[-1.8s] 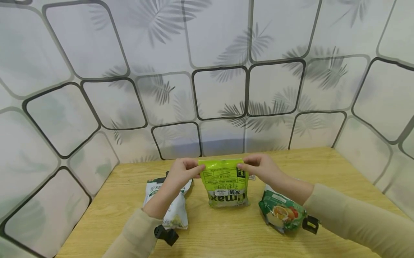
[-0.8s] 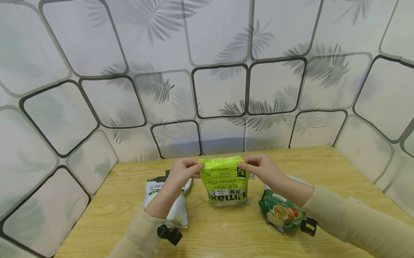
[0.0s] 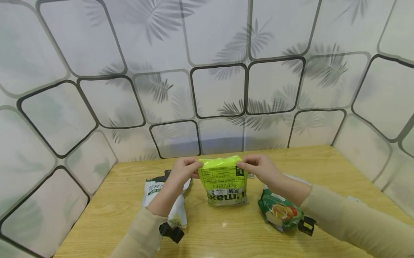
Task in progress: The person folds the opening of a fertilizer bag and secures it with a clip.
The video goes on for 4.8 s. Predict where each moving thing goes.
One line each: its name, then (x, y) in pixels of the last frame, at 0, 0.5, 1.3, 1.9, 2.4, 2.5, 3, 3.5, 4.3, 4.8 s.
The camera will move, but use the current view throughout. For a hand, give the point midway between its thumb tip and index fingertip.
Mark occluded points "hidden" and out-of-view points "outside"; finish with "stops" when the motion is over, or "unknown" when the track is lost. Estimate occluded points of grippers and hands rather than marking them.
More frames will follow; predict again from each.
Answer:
left hand: (199, 167) (204, 163) (207, 166) (208, 170) (208, 171) stops

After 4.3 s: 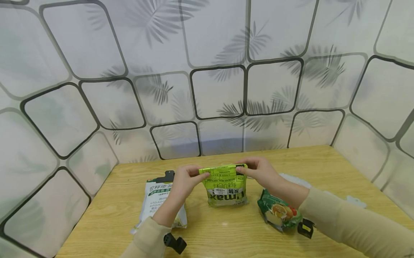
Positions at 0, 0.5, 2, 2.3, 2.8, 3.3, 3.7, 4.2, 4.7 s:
right hand: (234, 167) (234, 167) (235, 167) (235, 166) (235, 161) (234, 157) (236, 156) (239, 154) (241, 155)

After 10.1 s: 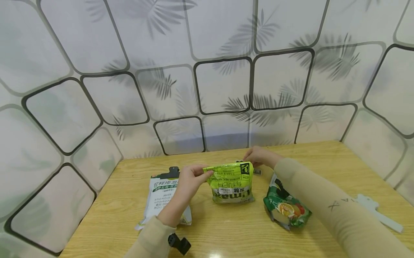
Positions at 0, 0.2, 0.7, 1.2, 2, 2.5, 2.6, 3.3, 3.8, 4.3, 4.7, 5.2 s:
right hand: (243, 161) (243, 161) (244, 160) (243, 159) (243, 163) (244, 163) (244, 163) (244, 164) (245, 165) (247, 168) (247, 169) (249, 165)

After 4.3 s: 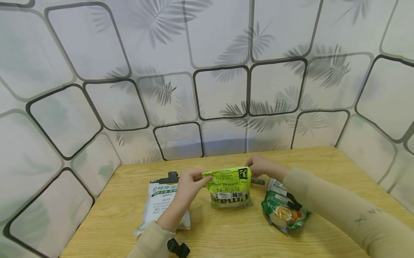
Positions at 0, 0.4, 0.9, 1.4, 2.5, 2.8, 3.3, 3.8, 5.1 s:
long metal clip: (245, 177) (246, 178) (247, 178) (248, 178) (250, 176) (252, 175) (253, 172) (252, 170) (250, 165)
right hand: (245, 172) (245, 173) (247, 169) (246, 170) (247, 167) (248, 167) (248, 165) (249, 163) (246, 159)

